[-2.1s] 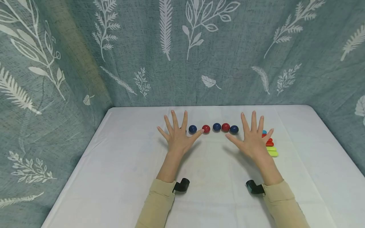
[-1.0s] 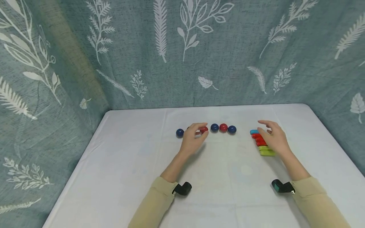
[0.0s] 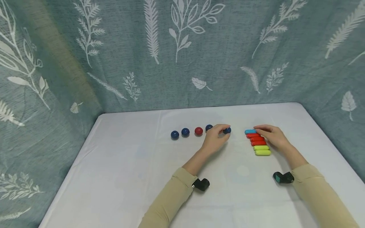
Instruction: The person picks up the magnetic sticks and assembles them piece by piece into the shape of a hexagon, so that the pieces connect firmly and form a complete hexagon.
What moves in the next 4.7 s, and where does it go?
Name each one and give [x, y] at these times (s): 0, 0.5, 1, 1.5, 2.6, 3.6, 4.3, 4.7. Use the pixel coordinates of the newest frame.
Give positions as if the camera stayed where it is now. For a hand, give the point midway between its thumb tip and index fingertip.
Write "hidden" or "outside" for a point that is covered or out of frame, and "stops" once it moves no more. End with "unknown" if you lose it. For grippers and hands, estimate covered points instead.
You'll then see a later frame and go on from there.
dark blue magnetic ball: [227, 130] [227, 130] [233, 135] [233, 138] [217, 146] [200, 158] [189, 168] [187, 170]
left hand: [221, 130] [221, 128] [225, 133] [227, 137] [212, 145] [196, 157] [184, 166] [182, 167]

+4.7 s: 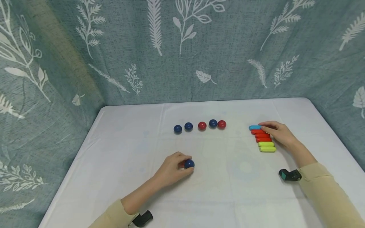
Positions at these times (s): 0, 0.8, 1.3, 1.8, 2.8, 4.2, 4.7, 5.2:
light blue magnetic stick: [256, 128] [252, 127] [239, 132] [227, 143] [204, 163] [202, 165] stops
right hand: [250, 125] [242, 125] [230, 130] [217, 143] [195, 162] [220, 125] [216, 123] [212, 123]

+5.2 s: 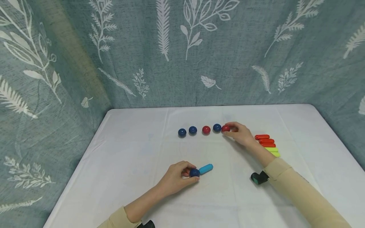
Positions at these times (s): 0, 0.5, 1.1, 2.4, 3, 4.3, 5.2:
red magnetic ball: [226, 129] [225, 137] [218, 153] [215, 161] [212, 162] [208, 163] [207, 164]
red magnetic stick: [262, 137] [262, 137] [262, 137] [262, 137] [262, 137] [233, 149] [218, 160]
left hand: [190, 172] [190, 173] [190, 173] [204, 160] [207, 161] [203, 161] [201, 162]
right hand: [216, 128] [216, 136] [210, 152] [208, 161] [240, 138] [221, 149] [207, 160]

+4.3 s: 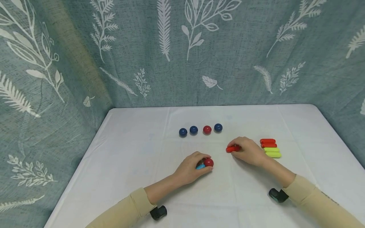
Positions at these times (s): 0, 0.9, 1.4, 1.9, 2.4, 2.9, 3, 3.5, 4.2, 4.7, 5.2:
light blue magnetic stick: [201, 167] [200, 167] [199, 167] [197, 168] [198, 169] [196, 168] [197, 168] [194, 167] [193, 167] [185, 168] [178, 169]
red magnetic ball: [209, 163] [208, 164] [204, 163] [203, 164] [203, 165] [201, 164] [202, 164] [199, 163] [198, 163] hidden hidden
red magnetic stick: [233, 149] [219, 160] [215, 161] [215, 162] [215, 163] [214, 162] [214, 162] [210, 160] [210, 161] [205, 163] [207, 163]
dark blue magnetic ball: [218, 128] [218, 128] [218, 128] [218, 128] [218, 128] [219, 134] [219, 137] [222, 151] [221, 157] [216, 161] [216, 161]
right hand: [221, 149] [207, 160] [206, 160] [214, 134] [211, 126] [211, 134] [211, 137] [213, 150] [213, 157] [209, 160] [217, 156]

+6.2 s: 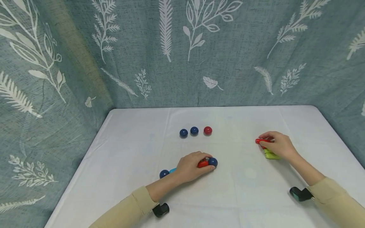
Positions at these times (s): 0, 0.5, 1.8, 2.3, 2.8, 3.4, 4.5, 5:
dark blue magnetic ball: [164, 175] [164, 175] [164, 175] [162, 175] [156, 175] [154, 176] [150, 178] [148, 180]
light blue magnetic stick: [173, 170] [173, 170] [172, 171] [171, 171] [168, 172] [167, 172] [162, 172] [160, 174]
red magnetic ball: hidden hidden hidden hidden [180, 166] [178, 167] [173, 166] [172, 167]
dark blue magnetic ball: [213, 163] [213, 163] [212, 163] [211, 164] [208, 164] [205, 165] [203, 166] [199, 166]
red magnetic stick: [263, 141] [248, 146] [225, 162] [224, 164] [218, 164] [216, 165] [213, 165] [209, 165]
red magnetic ball: [208, 131] [208, 131] [208, 131] [208, 131] [208, 131] [208, 131] [211, 138] [215, 150]
right hand: [250, 139] [235, 145] [213, 162] [215, 163] [210, 163] [205, 132] [203, 138] [206, 150]

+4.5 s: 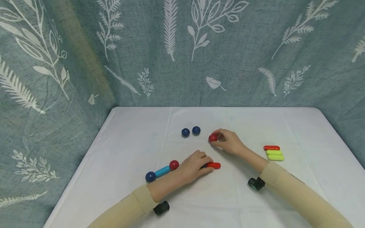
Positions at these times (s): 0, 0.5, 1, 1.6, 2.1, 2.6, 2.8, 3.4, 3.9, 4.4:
red magnetic ball: [213, 139] [217, 150] [222, 162] [221, 162] [221, 163] [222, 162] [222, 162] [221, 162] stops
red magnetic stick: [271, 148] [271, 148] [271, 148] [271, 148] [271, 148] [271, 148] [271, 148] [271, 148] [251, 150] [234, 160]
left hand: [205, 165] [201, 166] [202, 163] [202, 163] [205, 162] [215, 161] [215, 161] [214, 161] stops
right hand: [204, 138] [208, 150] [212, 162] [214, 162] [214, 162] [221, 161] [229, 157] [256, 145] [237, 149] [220, 159]

